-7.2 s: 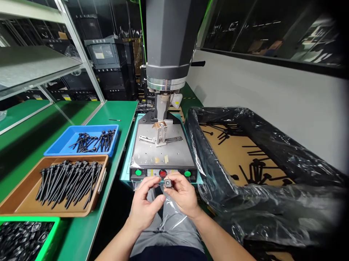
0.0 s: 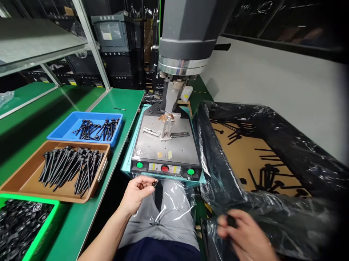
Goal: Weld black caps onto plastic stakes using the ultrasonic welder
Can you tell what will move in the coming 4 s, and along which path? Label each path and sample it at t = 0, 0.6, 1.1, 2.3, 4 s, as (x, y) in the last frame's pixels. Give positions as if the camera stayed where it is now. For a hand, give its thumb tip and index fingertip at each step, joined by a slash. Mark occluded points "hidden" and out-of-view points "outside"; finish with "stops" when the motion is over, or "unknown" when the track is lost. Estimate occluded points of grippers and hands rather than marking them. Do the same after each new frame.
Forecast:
black plastic stake: (232, 222) (161, 200) (169, 210) (172, 123) (168, 125)
small black cap: (155, 184) (159, 194) (160, 192) (173, 117) (168, 117)
clear plastic film sheet: (166, 207) (166, 207) (166, 207) (166, 207) (158, 185)
left hand: (155, 188)/(153, 182) (157, 196)/(157, 192) (158, 196)/(160, 190) (150, 194)/(155, 192) (132, 148)/(130, 151)
right hand: (209, 217)/(212, 212) (159, 201)/(160, 196) (161, 196)/(161, 192) (170, 118)/(171, 114) (179, 147)/(179, 147)

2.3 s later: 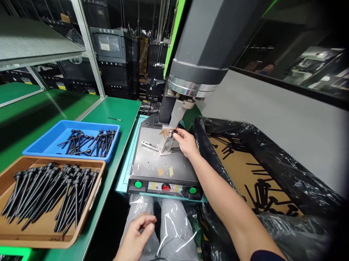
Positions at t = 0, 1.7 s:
clear plastic film sheet: (164, 226) (157, 207)
left hand: (153, 224)/(157, 220) (130, 165)/(127, 167)
right hand: (173, 134)/(173, 129) (179, 163)/(178, 163)

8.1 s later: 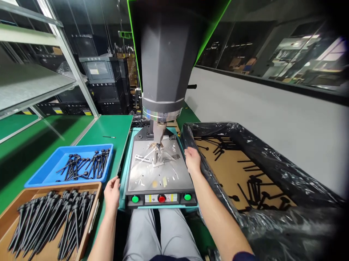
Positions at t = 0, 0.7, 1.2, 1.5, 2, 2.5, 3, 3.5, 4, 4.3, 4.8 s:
clear plastic film sheet: (155, 165) (158, 163) (158, 163) (158, 163) (157, 167) (161, 173) (164, 201) (166, 235) (166, 241) (166, 242) (158, 235)
left hand: (119, 178)/(118, 177) (133, 198)/(126, 195) (130, 195)/(124, 190) (131, 187)/(125, 182) (129, 191)/(124, 182) (131, 201)/(125, 189) (129, 240)/(129, 225) outside/(131, 247) outside/(132, 247) outside/(135, 249) (122, 210)/(119, 207)
right hand: (186, 149)/(186, 147) (188, 197)/(195, 187) (192, 189)/(192, 183) (176, 174)/(178, 171) (176, 177)/(178, 180) (193, 191)/(199, 191) (208, 236)/(206, 230) (208, 258)/(209, 248) (207, 253)/(207, 244) (206, 249)/(207, 242) (181, 177)/(181, 173)

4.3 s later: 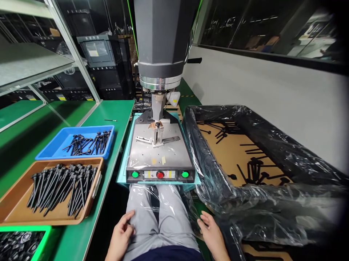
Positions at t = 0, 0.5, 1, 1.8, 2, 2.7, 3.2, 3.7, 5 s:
clear plastic film sheet: (162, 208) (155, 202) (155, 192) (153, 183) (157, 184) (161, 181) (161, 180) (163, 180) (152, 191)
left hand: (134, 224)/(135, 213) (123, 182)/(121, 180) (127, 162)/(124, 161) (127, 159)/(123, 153) (142, 157)/(144, 152) (161, 151)/(164, 149) (161, 150)/(164, 151) (162, 150)/(166, 145) (137, 161)/(138, 159)
right hand: (199, 217)/(201, 211) (180, 155)/(180, 152) (174, 151)/(174, 152) (168, 154)/(167, 148) (168, 155)/(166, 149) (167, 154)/(166, 152) (167, 150)/(166, 151) (171, 145)/(169, 147) (157, 124)/(155, 123)

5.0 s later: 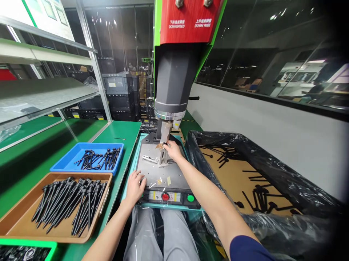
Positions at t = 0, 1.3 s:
black plastic stake: (164, 151) (166, 200)
small black cap: (165, 144) (166, 196)
left hand: (144, 179)/(145, 177) (167, 207)/(167, 206)
right hand: (164, 145)/(162, 144) (166, 204)/(164, 193)

